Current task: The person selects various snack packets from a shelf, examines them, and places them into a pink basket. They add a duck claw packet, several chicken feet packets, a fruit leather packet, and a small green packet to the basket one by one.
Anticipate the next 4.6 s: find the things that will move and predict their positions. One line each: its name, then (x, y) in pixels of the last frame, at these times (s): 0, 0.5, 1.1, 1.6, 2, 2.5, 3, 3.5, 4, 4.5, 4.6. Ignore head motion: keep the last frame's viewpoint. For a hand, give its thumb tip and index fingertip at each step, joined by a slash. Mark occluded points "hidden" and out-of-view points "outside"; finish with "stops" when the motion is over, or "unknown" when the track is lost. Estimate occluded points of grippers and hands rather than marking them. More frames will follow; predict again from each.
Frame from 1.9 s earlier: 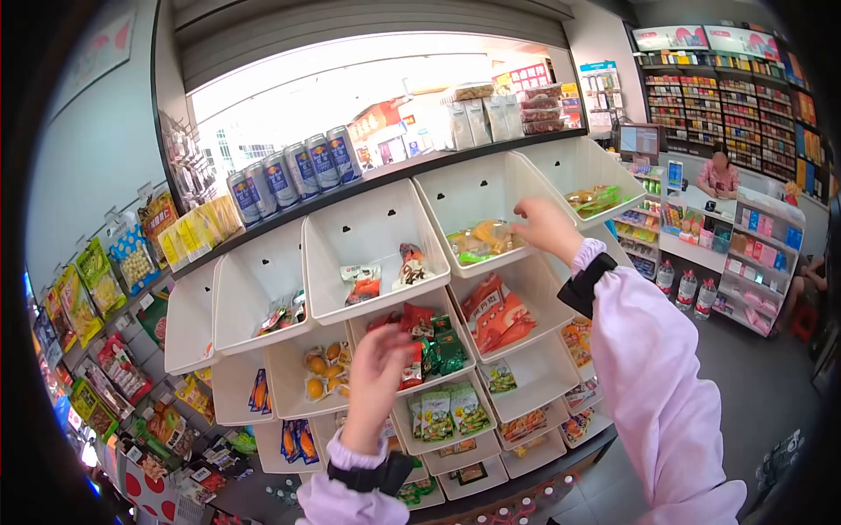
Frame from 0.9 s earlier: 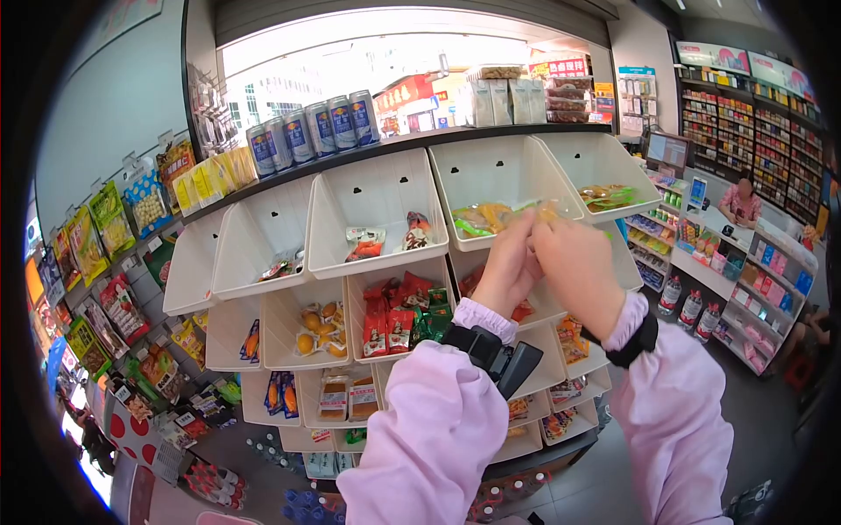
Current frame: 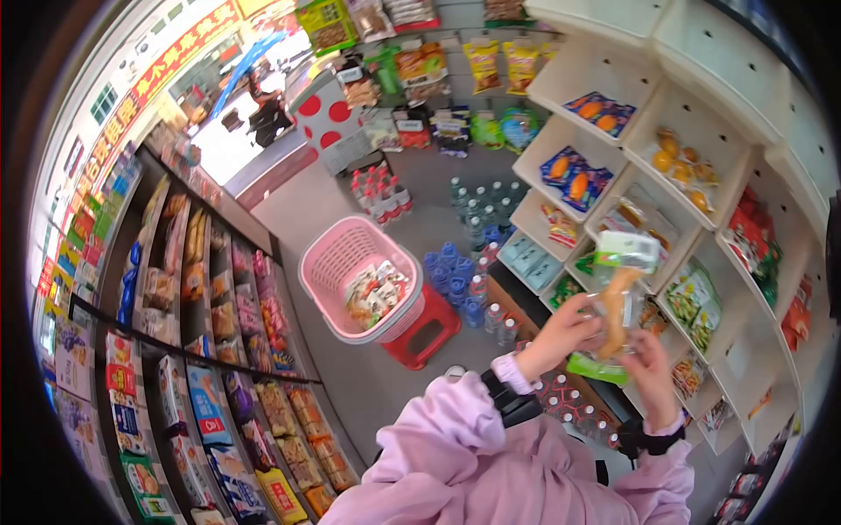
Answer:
clear and green chicken foot packet: (615, 308) (391, 296) (390, 289) hidden hidden hidden hidden hidden hidden hidden hidden
clear and green chicken foot packet: hidden hidden hidden hidden hidden hidden hidden (821, 336) (506, 283) (362, 272) (362, 268)
left hand: (598, 320)/(601, 305) (383, 305)/(383, 294) (397, 291)/(403, 288) (500, 215)/(500, 208) (753, 237)/(759, 222) unknown
right hand: (624, 360)/(629, 334) (399, 306)/(397, 294) (431, 310)/(432, 303) (649, 300)/(650, 283) unknown

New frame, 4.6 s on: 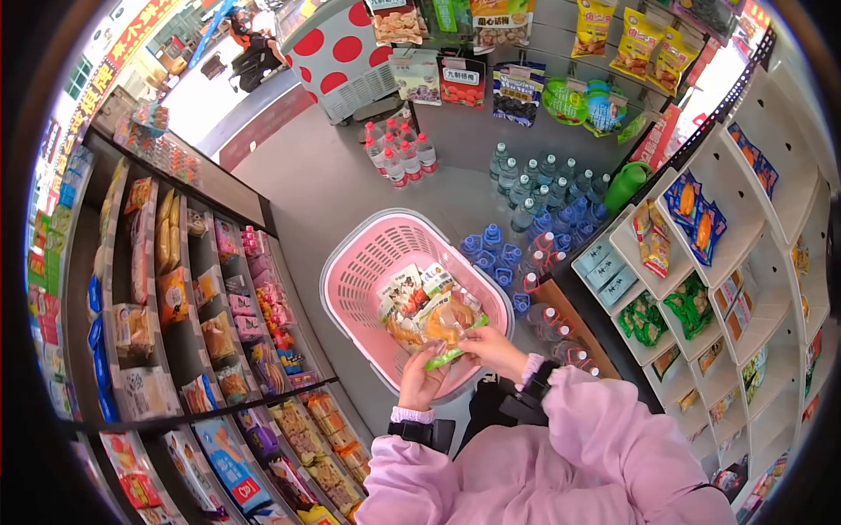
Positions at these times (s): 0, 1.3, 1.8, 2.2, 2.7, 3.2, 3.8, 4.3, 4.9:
clear and green chicken foot packet: hidden hidden hidden hidden hidden hidden (730, 438) (561, 421) (434, 318)
left hand: (434, 351)/(437, 339) (631, 376)/(632, 359) unknown
right hand: (461, 344)/(457, 341) (661, 419)/(655, 407) unknown

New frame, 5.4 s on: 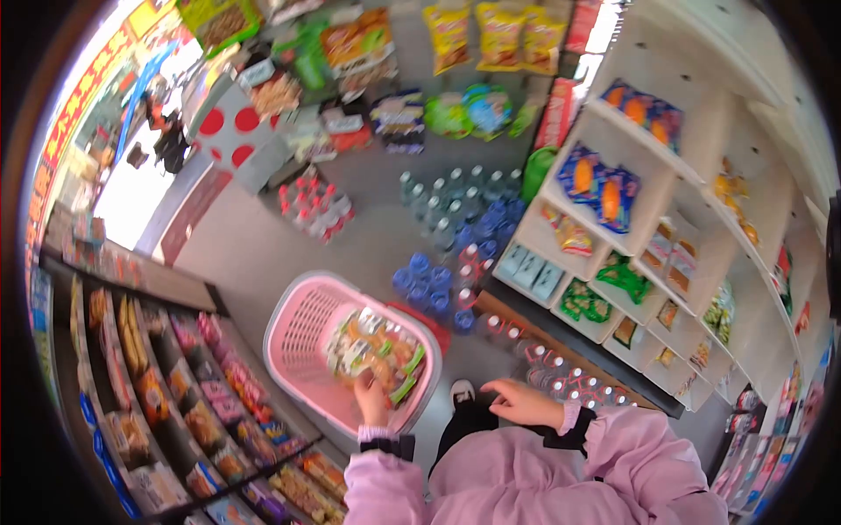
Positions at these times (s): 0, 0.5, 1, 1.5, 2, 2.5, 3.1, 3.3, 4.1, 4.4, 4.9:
clear and green chicken foot packet: hidden hidden hidden hidden hidden hidden (579, 370) (462, 381) (379, 350) (390, 354) hidden
left hand: (382, 379)/(375, 369) (681, 370)/(681, 350) unknown
right hand: (494, 409)/(484, 391) (726, 390)/(733, 363) unknown

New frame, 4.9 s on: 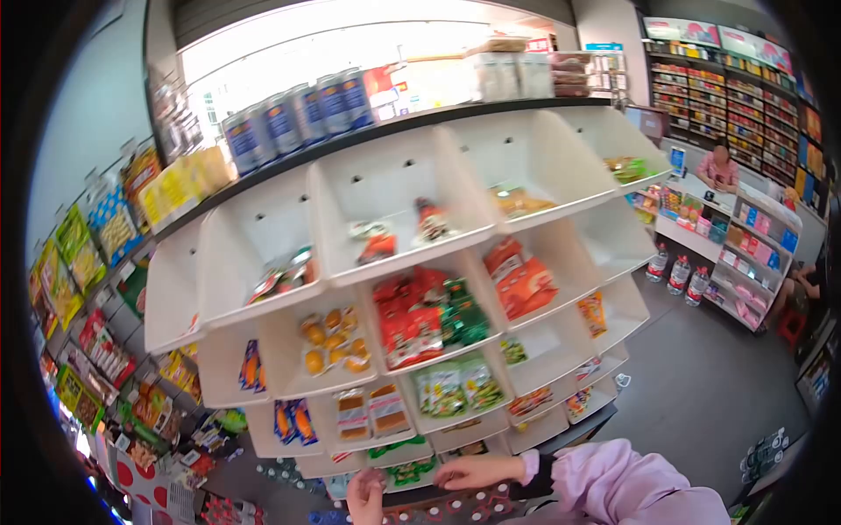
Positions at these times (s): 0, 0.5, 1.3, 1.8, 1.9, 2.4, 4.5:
clear and green chicken foot packet: (627, 168) (627, 168) (651, 160) (634, 247) (602, 291) (415, 480) hidden
left hand: (375, 485)/(372, 476) (564, 303)/(557, 281) (641, 195)/(644, 203) (642, 289)/(626, 263) (615, 334)/(598, 303) (446, 497)/(433, 474) (347, 512)/(345, 502)
right hand: (448, 488)/(436, 483) (637, 177)/(632, 163) (676, 169)/(670, 159) (667, 317)/(668, 300) (646, 354)/(647, 338) (473, 479)/(463, 454) (484, 479)/(474, 471)

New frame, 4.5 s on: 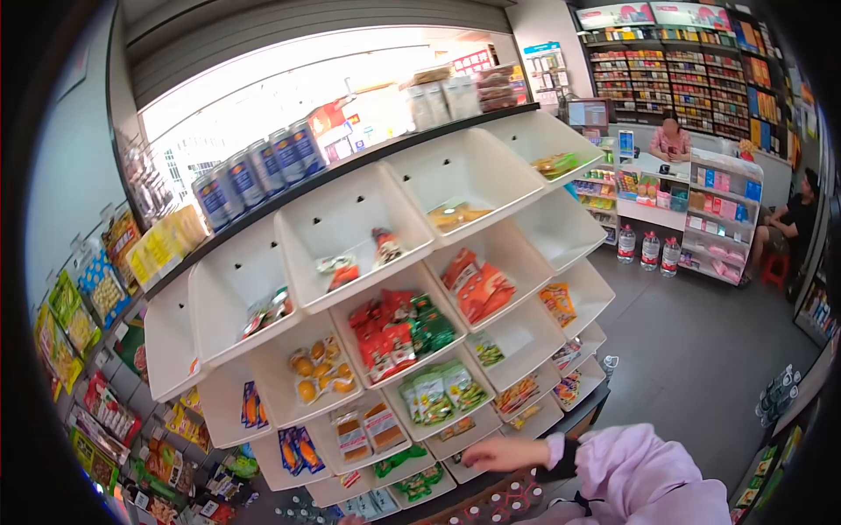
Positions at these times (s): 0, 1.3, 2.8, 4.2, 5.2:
clear and green chicken foot packet: (556, 164) (564, 158) outside hidden hidden
clear and green chicken foot packet: hidden hidden hidden (534, 178) (549, 167)
left hand: (361, 524)/(358, 516) (575, 242)/(568, 235) outside outside (510, 283)/(510, 272)
right hand: (476, 468)/(466, 462) (581, 152)/(577, 148) outside outside (565, 157)/(563, 154)

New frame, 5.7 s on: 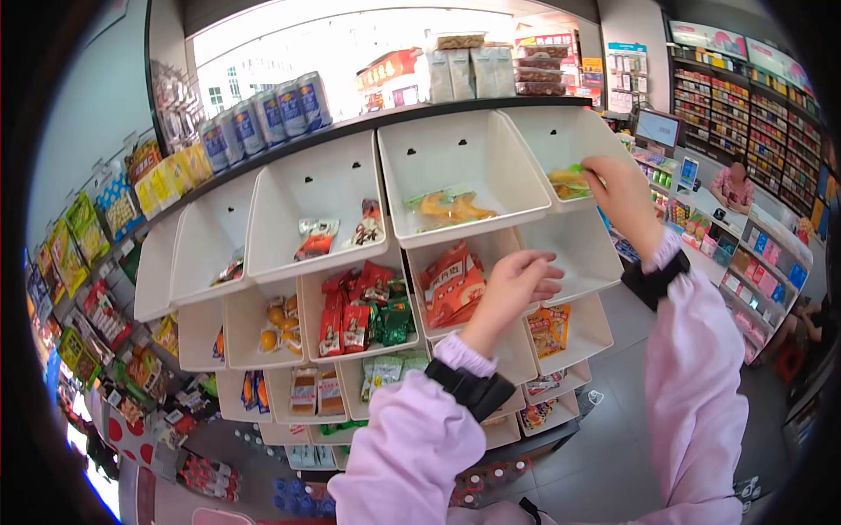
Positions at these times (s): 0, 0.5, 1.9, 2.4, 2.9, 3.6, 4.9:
clear and green chicken foot packet: (570, 181) (537, 307) outside hidden hidden hidden hidden
red fruit leather packet: (451, 282) (451, 282) (451, 282) (451, 282) (451, 282) (452, 287) (308, 491)
left hand: (545, 260)/(555, 257) (541, 331)/(533, 300) outside unknown
right hand: (591, 176)/(588, 169) (533, 393)/(529, 380) outside unknown

